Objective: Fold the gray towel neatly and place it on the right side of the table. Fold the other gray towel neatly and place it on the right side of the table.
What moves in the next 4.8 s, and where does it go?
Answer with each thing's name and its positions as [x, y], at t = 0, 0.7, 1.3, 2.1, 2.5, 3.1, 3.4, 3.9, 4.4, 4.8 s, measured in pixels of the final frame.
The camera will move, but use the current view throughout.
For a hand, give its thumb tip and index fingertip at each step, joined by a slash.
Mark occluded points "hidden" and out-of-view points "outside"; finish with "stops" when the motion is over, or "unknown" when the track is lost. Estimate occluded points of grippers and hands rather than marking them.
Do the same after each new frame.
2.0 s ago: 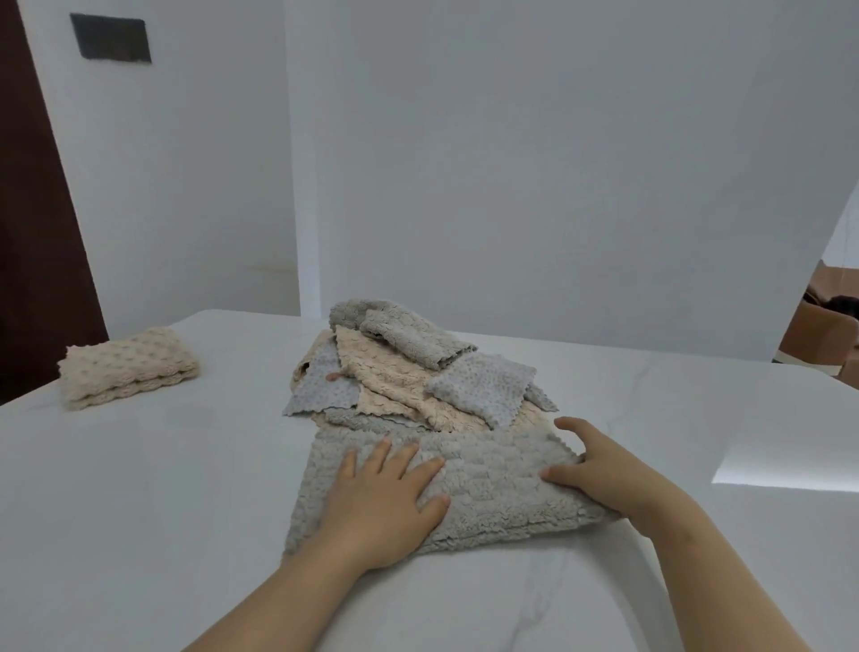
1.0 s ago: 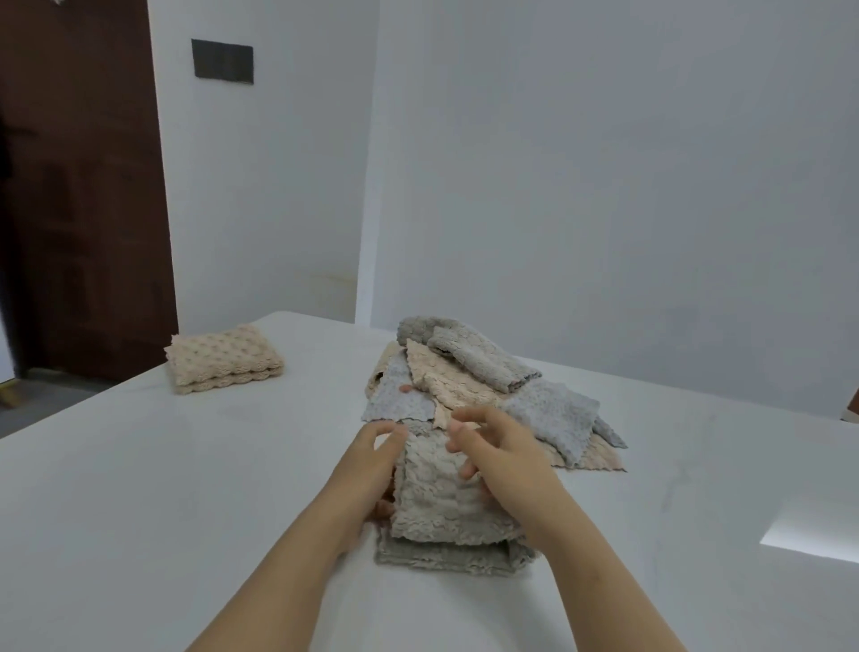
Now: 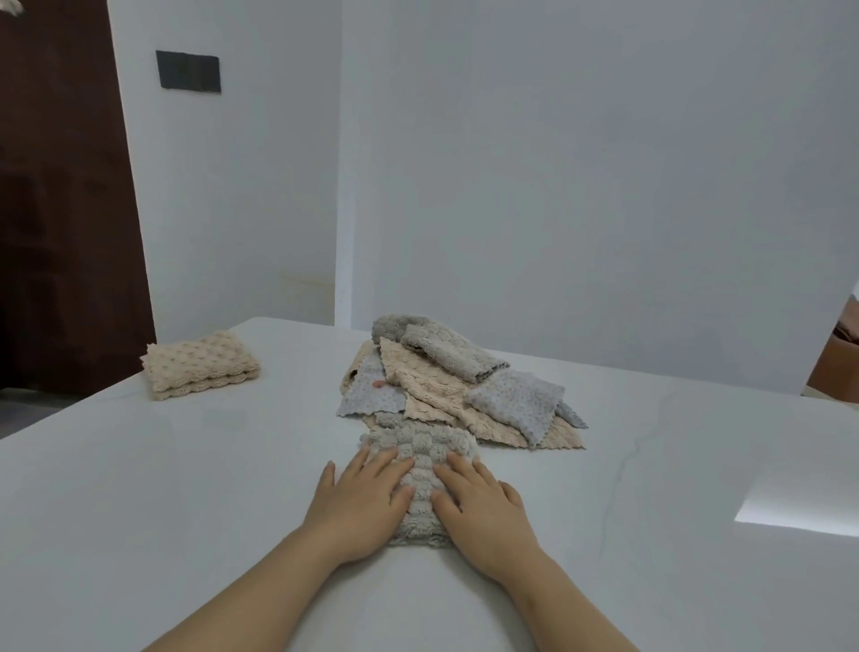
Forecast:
gray checker-textured towel: [420, 481] [416, 495] [503, 474] [831, 522] outside outside outside outside stops
left hand: [410, 474]/[412, 448] [400, 472]/[369, 474] [494, 421]/[473, 408] outside outside outside outside [673, 440]/[661, 432] [460, 373]/[448, 369] [446, 378]/[446, 364]
right hand: [435, 483]/[427, 452] [444, 475]/[461, 472] [553, 447]/[554, 419] outside outside outside outside [750, 458]/[749, 452] [475, 367]/[470, 348] [477, 358]/[471, 356]

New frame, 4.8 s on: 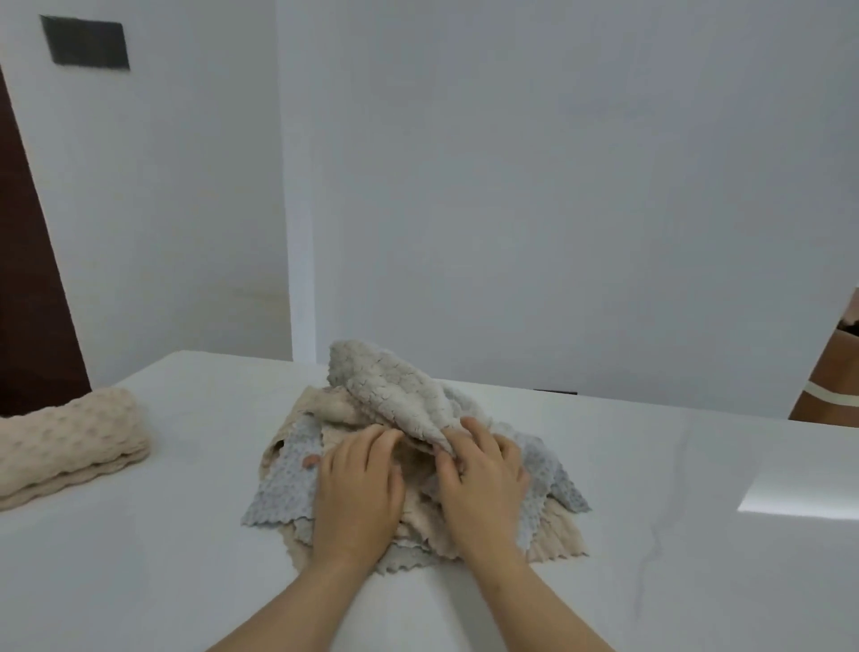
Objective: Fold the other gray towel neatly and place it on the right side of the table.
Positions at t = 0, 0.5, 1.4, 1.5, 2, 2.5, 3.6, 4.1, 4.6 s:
gray honeycomb-textured towel: [396, 394] [410, 532] [459, 552] [459, 553] [405, 574] [422, 573] outside outside [428, 640]
left hand: [395, 466]/[397, 439] [422, 642]/[445, 644] [431, 633]/[438, 643] [403, 648]/[409, 642] outside [320, 628]/[314, 641] outside/[408, 612] outside/[447, 612] [315, 567]/[318, 568]
right hand: [435, 441]/[431, 426] outside [570, 607]/[574, 622] [586, 617]/[599, 637] outside outside outside/[460, 646] [546, 640]/[529, 607] [542, 632]/[527, 591]

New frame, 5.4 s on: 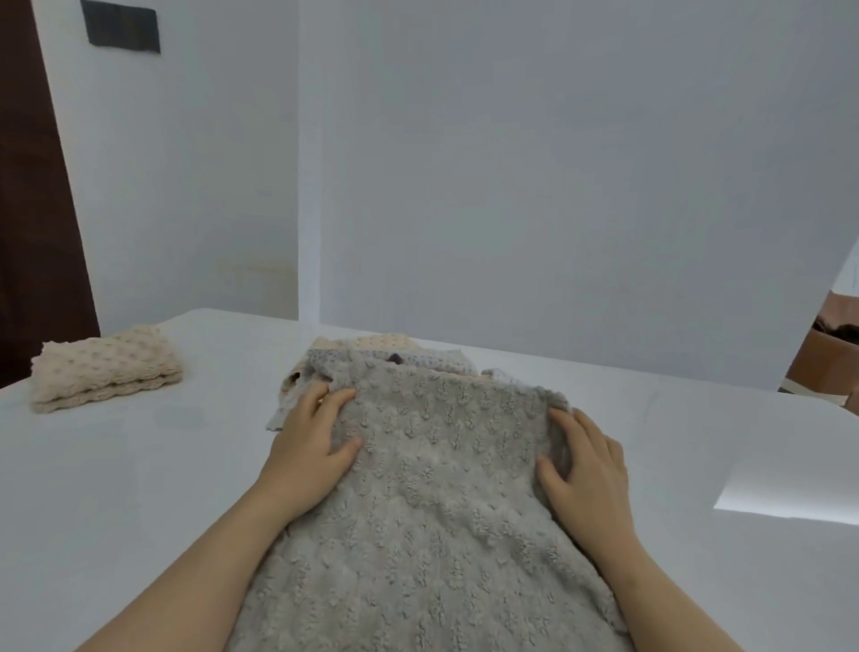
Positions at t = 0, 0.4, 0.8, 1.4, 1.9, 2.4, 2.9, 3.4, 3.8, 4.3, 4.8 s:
gray honeycomb-textured towel: [436, 504] [439, 505] [452, 537] [441, 505] [448, 488] [445, 545] [442, 575] [437, 535] [437, 545] [436, 538] [439, 505]
left hand: [364, 430]/[355, 383] [363, 437]/[349, 387] [372, 515]/[369, 523] [327, 562]/[358, 562] [323, 481]/[293, 515] [318, 483]/[312, 505] [305, 476]/[303, 491] [314, 446]/[310, 456] [320, 469]/[333, 450] [325, 455]/[323, 452] [304, 416]/[298, 409]
right hand: [538, 452]/[544, 408] [555, 441]/[556, 420] [583, 523]/[575, 518] [564, 624]/[534, 581] [591, 520]/[586, 548] [590, 532]/[586, 555] [598, 530]/[595, 552] [557, 478]/[563, 500] [542, 494]/[543, 493] [555, 494]/[558, 483] [576, 455]/[579, 449]

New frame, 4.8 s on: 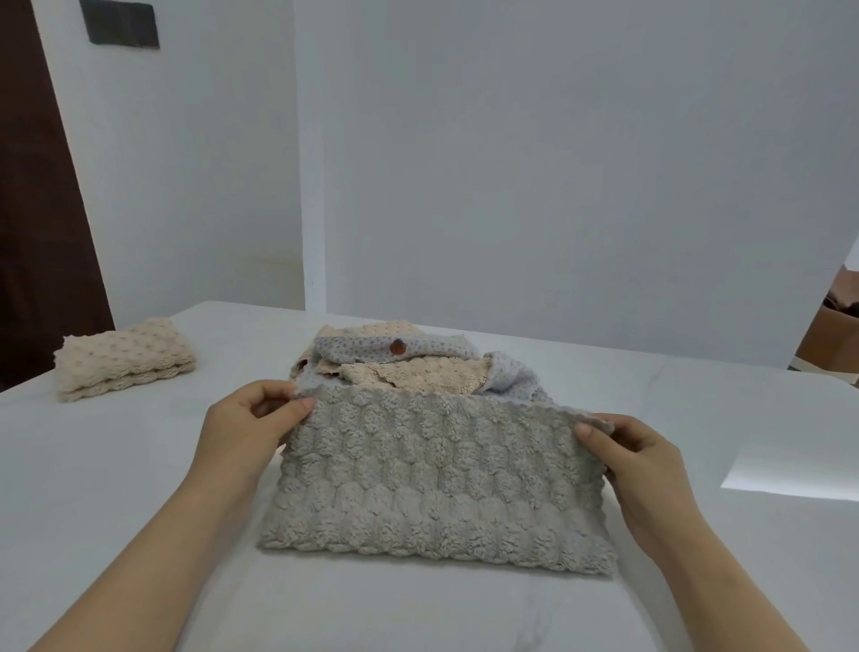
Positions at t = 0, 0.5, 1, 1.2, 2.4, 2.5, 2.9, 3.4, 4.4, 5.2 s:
gray honeycomb-textured towel: [440, 477] [448, 458] [451, 513] [452, 513] [484, 507] [479, 503] [422, 507] [422, 502] [422, 509] [433, 449]
left hand: [312, 398]/[305, 390] [305, 385]/[305, 371] [343, 472]/[353, 457] [345, 471]/[361, 457] [440, 544]/[433, 464] [439, 545]/[431, 462] [365, 431]/[377, 422] [365, 471]/[373, 464] [411, 499]/[399, 449] [397, 441]/[367, 403]
right hand: [571, 429]/[574, 423] [586, 409]/[597, 405] [558, 450]/[576, 431] [539, 485]/[560, 429] [573, 424]/[571, 388] [526, 411]/[527, 378] [401, 429]/[396, 392] [455, 427]/[439, 410] [433, 481]/[445, 443] [478, 446]/[488, 448]

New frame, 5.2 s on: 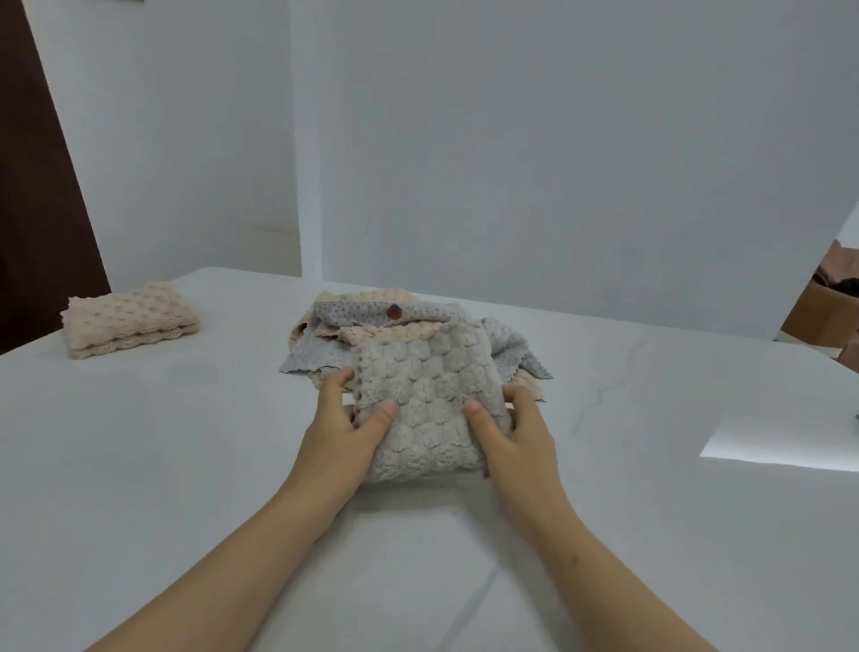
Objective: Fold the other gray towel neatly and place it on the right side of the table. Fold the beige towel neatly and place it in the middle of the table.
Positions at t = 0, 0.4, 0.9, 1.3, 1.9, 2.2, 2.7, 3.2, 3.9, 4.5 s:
gray honeycomb-textured towel: [427, 403] [474, 325] [616, 316] [678, 330] [654, 338] [660, 333] stops
beige textured towel: [392, 332] [392, 332] [392, 332] [392, 332] [392, 332] [392, 332] [392, 332] [426, 268] [419, 352] [442, 404]
left hand: [394, 394]/[365, 360] [449, 298]/[456, 285] [603, 305]/[601, 285] [669, 326]/[667, 305] [659, 338]/[638, 328] [653, 333]/[636, 322] [563, 350]/[567, 338] [439, 341]/[443, 338] [404, 374]/[410, 372] [390, 390]/[398, 393]
right hand: [467, 399]/[477, 401] [508, 302]/[512, 309] [677, 309]/[677, 306] [724, 325]/[727, 319] [702, 342]/[698, 328] [703, 336]/[705, 329] [610, 343]/[603, 338] [459, 352]/[455, 322] [487, 423]/[479, 390] [487, 432]/[476, 423]

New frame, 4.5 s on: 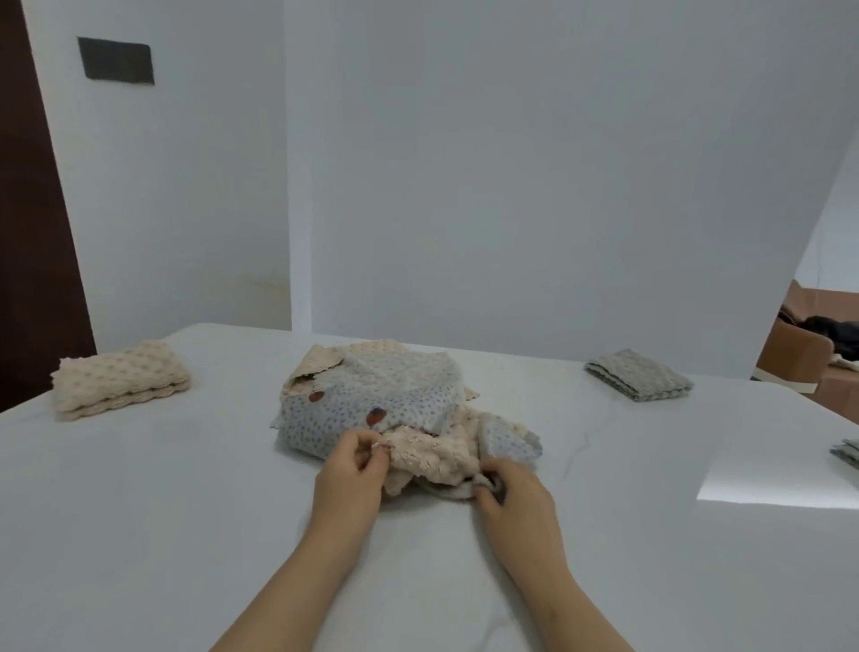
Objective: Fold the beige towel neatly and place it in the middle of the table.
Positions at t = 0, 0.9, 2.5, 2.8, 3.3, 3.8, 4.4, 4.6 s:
beige textured towel: [432, 453] [399, 395] [469, 427] [424, 452] [414, 452] [422, 477] [429, 505] [432, 508]
left hand: [381, 441]/[390, 444] [372, 342]/[376, 343] [425, 364]/[431, 366] [380, 348]/[401, 360] [341, 349]/[354, 319] [345, 411]/[348, 366] [396, 414]/[384, 375] [414, 456]/[399, 417]
right hand: [477, 481]/[467, 472] [402, 413]/[442, 340] [515, 361]/[512, 370] [511, 351]/[508, 363] [496, 363]/[502, 321] [497, 413]/[510, 364] [513, 426]/[506, 390] [512, 438]/[511, 407]

